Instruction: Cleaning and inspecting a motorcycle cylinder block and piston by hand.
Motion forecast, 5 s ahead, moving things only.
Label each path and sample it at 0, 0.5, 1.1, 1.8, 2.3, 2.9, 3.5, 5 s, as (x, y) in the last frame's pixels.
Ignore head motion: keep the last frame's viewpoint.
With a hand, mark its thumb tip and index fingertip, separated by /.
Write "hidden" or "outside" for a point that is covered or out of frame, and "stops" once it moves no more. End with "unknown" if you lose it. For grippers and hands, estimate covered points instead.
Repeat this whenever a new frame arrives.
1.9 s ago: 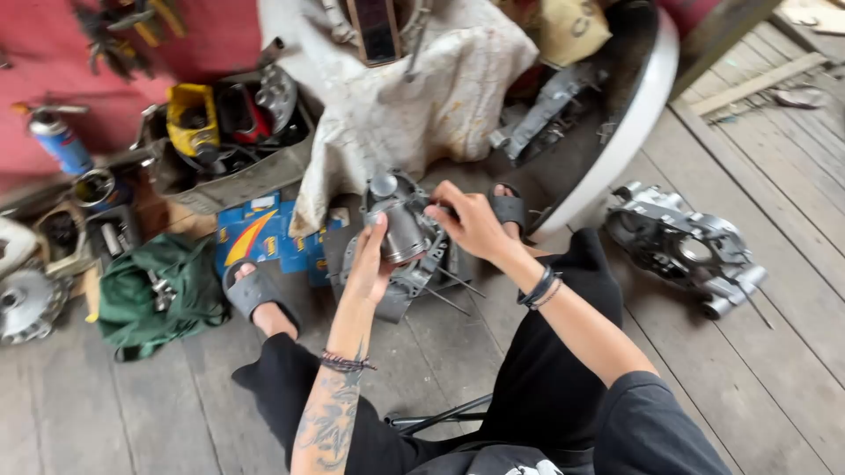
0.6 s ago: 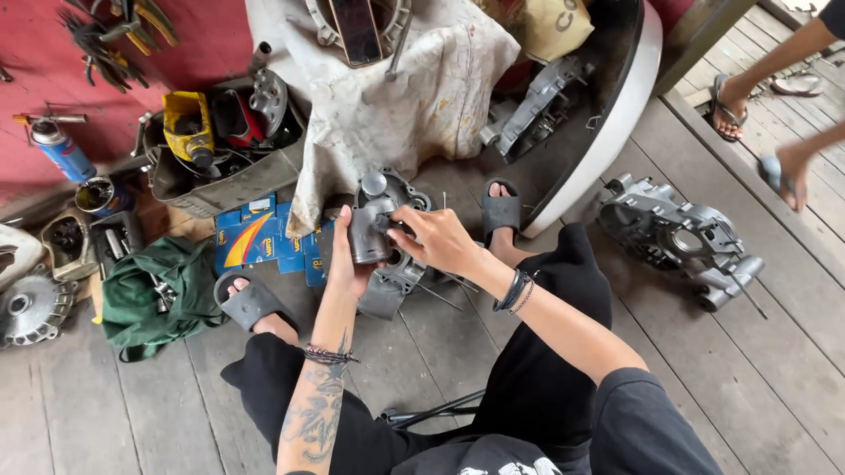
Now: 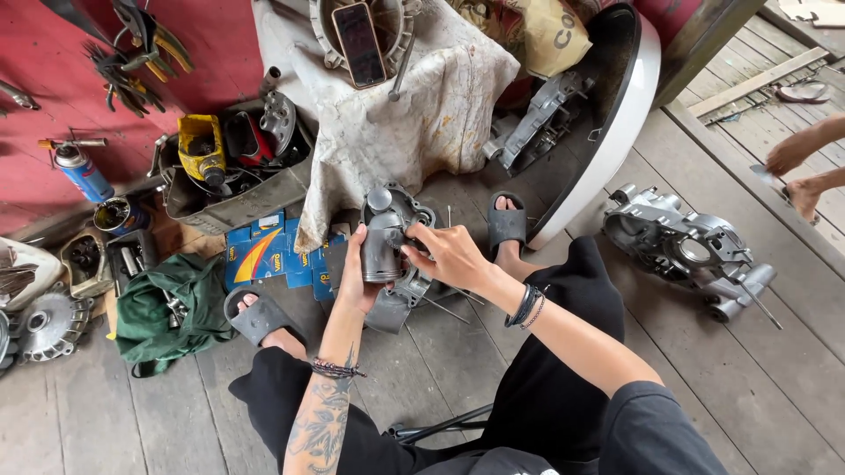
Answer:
long dark metal file: (415, 244) (411, 244) (406, 260) (415, 249) (414, 252) (413, 249) (411, 249) (407, 255)
left hand: (362, 221)/(396, 238) (364, 221)/(388, 239) (364, 215)/(376, 227) (370, 217)/(383, 227) (365, 221)/(379, 231) stops
right hand: (409, 249)/(407, 240) (406, 249)/(405, 240) (400, 265)/(400, 258) (406, 251)/(407, 243) (405, 255)/(405, 249) stops

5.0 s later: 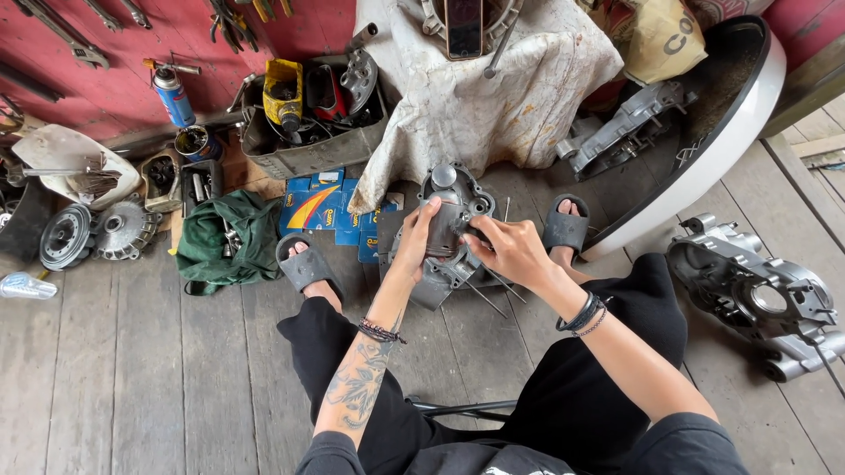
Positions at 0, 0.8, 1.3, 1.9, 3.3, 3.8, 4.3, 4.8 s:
metal piston: (445, 230) (446, 226) (439, 222) (425, 223) (415, 223) (422, 225) (411, 216) (399, 201)
long dark metal file: (475, 235) (490, 223) (469, 234) hidden (448, 227) (450, 233) (452, 224) (463, 249)
left hand: (444, 192)/(448, 210) (453, 191)/(459, 213) (433, 191)/(445, 196) (414, 193)/(427, 190) (402, 189)/(419, 197) (413, 193)/(421, 200) (415, 182)/(400, 184) (422, 202)/(393, 184)
right hand: (470, 235)/(471, 229) (479, 222)/(482, 215) (461, 231)/(462, 225) (447, 221)/(446, 212) (438, 231)/(435, 224) (441, 238)/(436, 231) (440, 231)/(445, 226) (439, 223)/(447, 222)

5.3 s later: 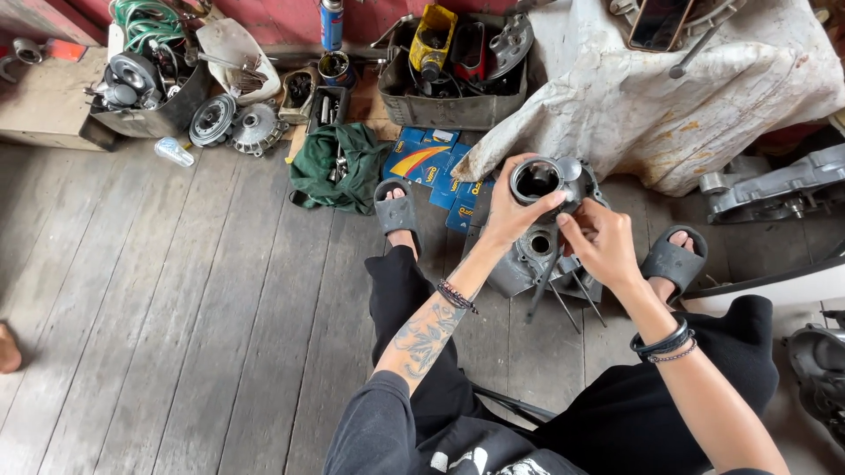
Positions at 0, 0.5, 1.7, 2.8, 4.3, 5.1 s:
metal piston: (536, 183) (539, 183) (536, 183) (542, 179) (549, 233) (528, 236)
long dark metal file: (549, 268) (557, 276) (552, 274) (582, 227) (654, 266) (619, 273)
left hand: (564, 197)/(536, 158) (569, 197)/(540, 162) (564, 191)/(540, 160) (560, 179)/(542, 148) (548, 224)/(550, 216) (532, 231)/(531, 216)
right hand: (569, 215)/(574, 225) (568, 208)/(564, 220) (577, 207)/(574, 220) (562, 216)/(575, 214) (573, 240)/(583, 239) (545, 251)/(551, 250)

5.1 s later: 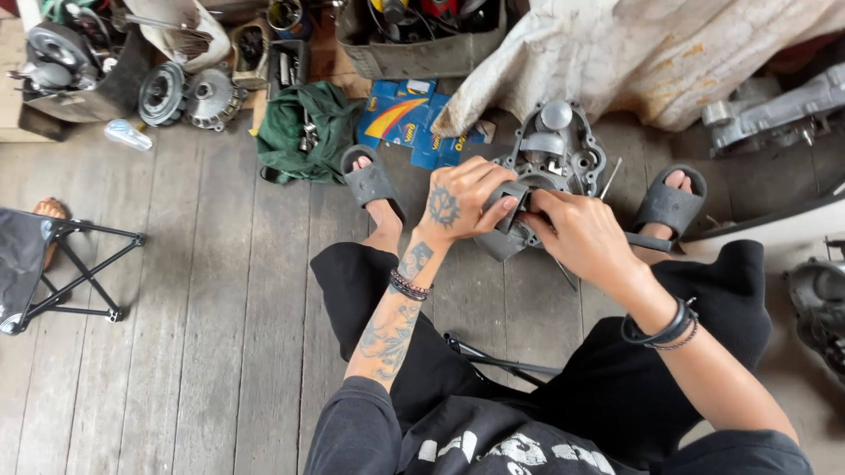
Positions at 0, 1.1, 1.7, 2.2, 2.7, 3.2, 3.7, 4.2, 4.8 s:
metal piston: (512, 205) (501, 173) (532, 183) (530, 184) (530, 182) (510, 175) (522, 168) (549, 166) (559, 161)
long dark metal file: (614, 235) (567, 156) (609, 171) (616, 172) (606, 178) (589, 165) (621, 153) (635, 158) (667, 155)
left hand: (516, 200)/(514, 180) (480, 130)/(518, 155) (541, 138)/(558, 159) (542, 143)/(526, 147) (554, 140)/(535, 139) (500, 136)/(511, 153) (524, 135)/(515, 129) (544, 139)/(501, 147) (573, 132)/(538, 132)
right hand: (533, 217)/(539, 215) (577, 181)/(581, 171) (582, 167)/(583, 165) (573, 183)/(588, 161) (556, 207)/(574, 179) (545, 173)/(561, 160) (563, 167)/(582, 151) (587, 191)/(600, 157) (590, 183)/(614, 158)

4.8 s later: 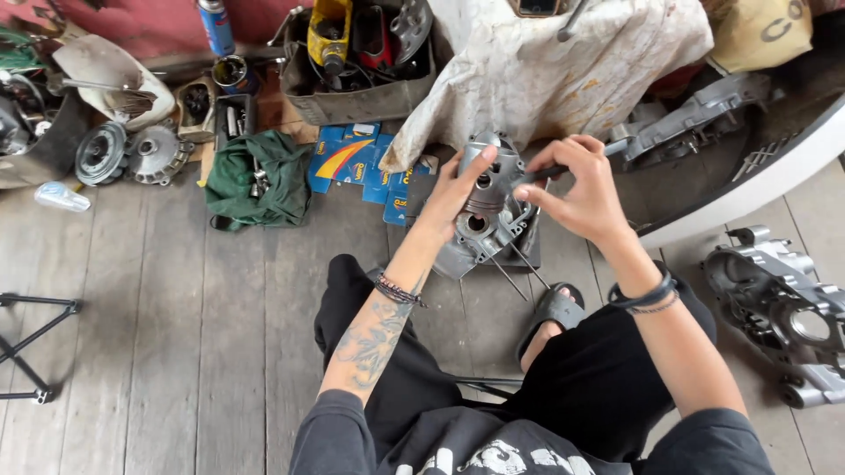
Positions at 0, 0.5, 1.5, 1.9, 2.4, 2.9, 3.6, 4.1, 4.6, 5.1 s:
metal piston: (487, 179) (476, 183) (453, 181) (459, 184) (454, 186) (456, 186) (456, 177) stops
long dark metal file: (568, 165) (558, 152) (524, 160) (530, 162) (546, 147) (535, 154) (538, 154) (527, 156) (529, 163) (513, 177)
left hand: (491, 152)/(468, 157) (482, 144)/(488, 157) (456, 145)/(456, 161) (465, 151)/(463, 174) (469, 157)/(452, 161) (461, 162)/(446, 166) (463, 149)/(460, 151) (452, 146)/(451, 150) (460, 148)/(463, 157) (454, 148)/(458, 149)
right hand: (511, 194)/(528, 172) (501, 181)/(524, 160) (480, 191)/(498, 168) (475, 203)/(497, 173) (485, 192)/(511, 161) (473, 205)/(498, 172) (473, 196)/(497, 166) (467, 191)/(491, 164) (472, 191)/(496, 168) (458, 209)/(482, 187)

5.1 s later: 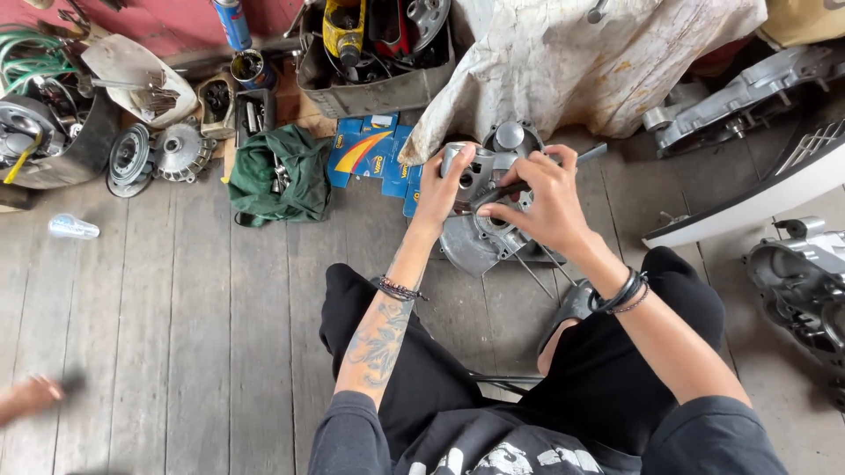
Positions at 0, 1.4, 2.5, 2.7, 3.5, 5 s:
metal piston: (471, 175) (475, 159) (488, 160) (485, 162) (494, 164) (487, 159)
long dark metal file: (539, 177) (561, 150) (572, 138) (576, 135) (567, 143) (574, 146)
left hand: (476, 147)/(480, 147) (475, 138)/(463, 127) (493, 143)/(487, 117) (496, 135)/(479, 117) (491, 150)/(493, 123) (498, 151)/(486, 126)
right hand: (480, 212)/(505, 187) (513, 185)/(529, 159) (522, 172)/(541, 145) (527, 164)/(548, 141) (517, 182)/(531, 153) (520, 173)/(543, 153)

